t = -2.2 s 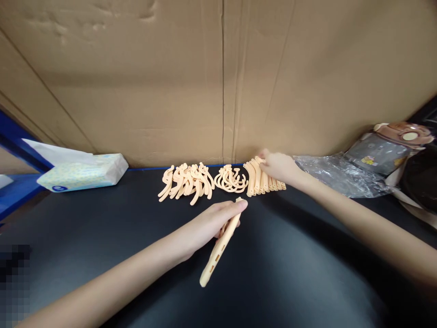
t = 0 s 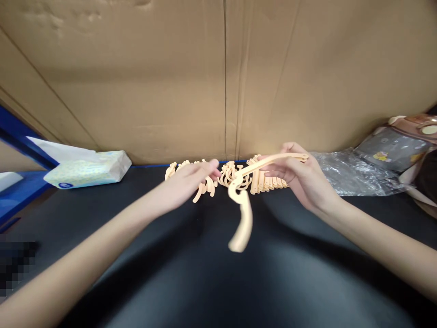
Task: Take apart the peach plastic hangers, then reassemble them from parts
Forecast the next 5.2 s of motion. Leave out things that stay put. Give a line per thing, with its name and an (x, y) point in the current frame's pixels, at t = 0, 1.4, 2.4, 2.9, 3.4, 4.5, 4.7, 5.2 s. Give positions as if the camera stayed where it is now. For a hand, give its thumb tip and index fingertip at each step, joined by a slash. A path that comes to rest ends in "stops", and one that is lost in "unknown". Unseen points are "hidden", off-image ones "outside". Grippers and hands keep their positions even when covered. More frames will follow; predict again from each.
long peach hanger arm: (272, 159) (265, 184) (255, 191) (295, 158) (287, 173) stops
short notched peach hanger piece: (243, 215) (252, 263) (225, 226) (162, 167) (169, 180) stops
left hand: (217, 161)/(219, 179) (243, 162)/(236, 172) (246, 186)/(245, 207) (174, 154)/(176, 161) (175, 162)/(173, 164) (238, 242)/(239, 215) (241, 253)/(239, 214) (240, 254)/(237, 213)
right hand: (274, 159)/(284, 157) (271, 177)/(275, 168) (261, 195)/(251, 201) (288, 142)/(284, 148) (281, 171)/(275, 172) (257, 247)/(248, 211) (257, 246)/(246, 211) (258, 243)/(247, 210)

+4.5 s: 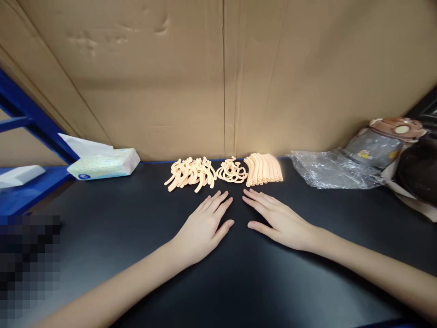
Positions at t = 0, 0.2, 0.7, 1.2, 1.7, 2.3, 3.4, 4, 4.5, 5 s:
long peach hanger arm: (276, 168) (276, 168) (276, 168) (276, 168) (276, 168) (276, 168) (276, 168) (276, 168) (276, 169) (283, 159)
long peach hanger arm: (279, 168) (279, 168) (279, 168) (279, 168) (279, 168) (279, 168) (279, 168) (279, 168) (280, 169) (286, 159)
left hand: (233, 222)/(235, 201) (234, 230)/(234, 200) (234, 231)/(233, 200) (234, 231)/(233, 201) (234, 230)/(234, 202) (232, 224)/(234, 203) (229, 220)/(234, 221) stops
right hand: (249, 226)/(242, 198) (249, 225)/(241, 198) (250, 224)/(242, 197) (254, 225)/(243, 201) (255, 226)/(245, 202) (257, 228)/(246, 203) (267, 158)/(276, 153) (259, 160)/(274, 154) (266, 160)/(276, 157) (273, 154)/(278, 151)

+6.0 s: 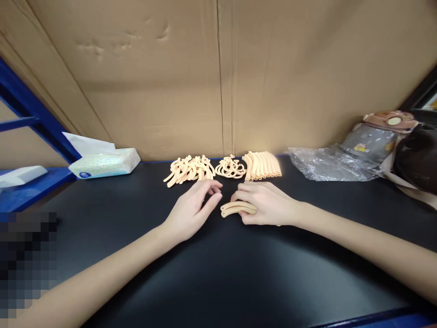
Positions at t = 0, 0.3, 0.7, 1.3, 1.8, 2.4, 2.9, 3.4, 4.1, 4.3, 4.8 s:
long peach hanger arm: (240, 205) (238, 207) (238, 209) (245, 223) stops
long peach hanger arm: (240, 210) (238, 212) (238, 214) (245, 229) (244, 232) stops
peach hanger hook: (230, 164) (230, 164) (230, 164) (230, 164) (230, 164) (230, 164) (230, 164) (234, 164) (239, 152) (230, 186) (217, 203)
left hand: (221, 196)/(222, 190) (232, 217)/(228, 206) (228, 216)/(225, 214) (229, 232)/(233, 226) (229, 239)/(233, 230) (230, 240)/(236, 223) (228, 194)/(230, 185) (237, 159)/(237, 163) (242, 162)/(240, 165) (233, 190)/(229, 194) (221, 207)/(218, 214)
right hand: (243, 211)/(235, 206) (239, 214)/(232, 210) (241, 216)/(240, 212) (264, 239)/(264, 230) (264, 244)/(264, 231) (264, 245)/(263, 229) (255, 207)/(251, 202) stops

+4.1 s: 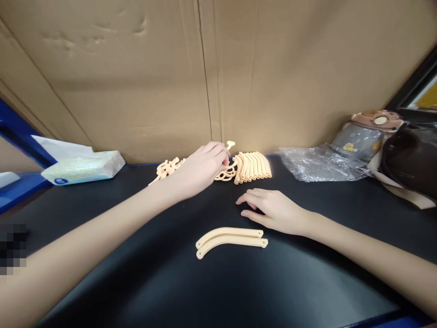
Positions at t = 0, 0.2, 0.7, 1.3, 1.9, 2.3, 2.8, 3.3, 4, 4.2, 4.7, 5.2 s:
peach hanger hook: (225, 155) (214, 192) (201, 209) (199, 215) (198, 218) stops
short notched peach hanger piece: (158, 177) (158, 177) (158, 177) (158, 177) (158, 177) (158, 177) (158, 177) (158, 177) (161, 176) (163, 175) (167, 161) (220, 193)
left hand: (228, 166)/(226, 169) (217, 196)/(214, 200) (206, 215)/(202, 221) (207, 221)/(204, 224) (203, 215)/(210, 210) (192, 207)/(209, 199) (193, 202)/(202, 193) (179, 182)/(165, 180) (174, 180)/(170, 180) (170, 177)/(167, 179) (163, 169)/(161, 169) (204, 203)/(203, 207)
right hand: (245, 212)/(239, 206) (244, 212)/(239, 206) (243, 212)/(237, 206) (242, 212)/(238, 206) (242, 212)/(237, 206) (242, 212)/(237, 206) (242, 212)/(237, 206) (243, 211)/(237, 206) (243, 211)/(237, 205) (243, 212)/(238, 206) (243, 212)/(237, 206) (245, 197)/(240, 172)

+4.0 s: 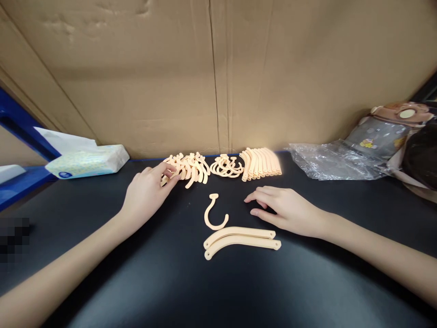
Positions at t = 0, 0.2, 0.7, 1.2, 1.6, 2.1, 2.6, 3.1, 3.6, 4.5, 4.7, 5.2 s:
short notched peach hanger piece: (166, 171) (168, 170) (172, 155) (230, 190) (236, 200) (252, 196) (248, 199) (247, 200) (247, 200) (241, 202) stops
short notched peach hanger piece: hidden hidden hidden hidden hidden (199, 184) (198, 181) (193, 183) (185, 181) (236, 208) (236, 211) (244, 198)
left hand: (179, 175)/(175, 176) (175, 172)/(172, 174) (168, 163)/(166, 164) (213, 200)/(212, 205) (216, 205)/(218, 200) (198, 186)/(184, 195) (199, 188)/(190, 195) (191, 192)/(185, 196) (185, 189)/(181, 193) (215, 211)/(211, 214) (217, 214)/(214, 218) (196, 188)/(193, 188)
right hand: (254, 210)/(247, 203) (254, 210)/(247, 204) (254, 210)/(247, 204) (257, 195)/(252, 168) (258, 194)/(252, 193) (268, 187)/(266, 190) (266, 196)/(266, 196) (267, 198)/(266, 199) (266, 197)/(265, 199) (257, 211)/(249, 203) (258, 211)/(249, 202) (266, 190)/(258, 184)

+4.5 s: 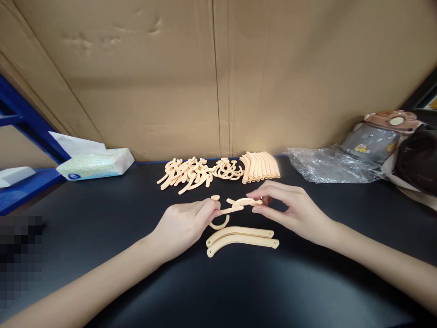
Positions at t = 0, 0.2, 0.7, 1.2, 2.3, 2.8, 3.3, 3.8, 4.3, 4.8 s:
short notched peach hanger piece: (237, 207) (237, 210) (244, 199) (247, 195) (248, 200) (245, 202) (245, 201) stops
left hand: (217, 209)/(213, 214) (219, 213)/(216, 217) (199, 189)/(196, 189) (203, 183)/(198, 185) (206, 188)/(202, 186) (233, 230)/(238, 204) (232, 232)/(237, 205) stops
right hand: (256, 210)/(249, 202) (257, 210)/(249, 202) (265, 191)/(257, 186) (268, 186)/(260, 181) (266, 191)/(259, 189) (264, 200)/(257, 194) (263, 201)/(257, 197) (263, 197)/(257, 193) stops

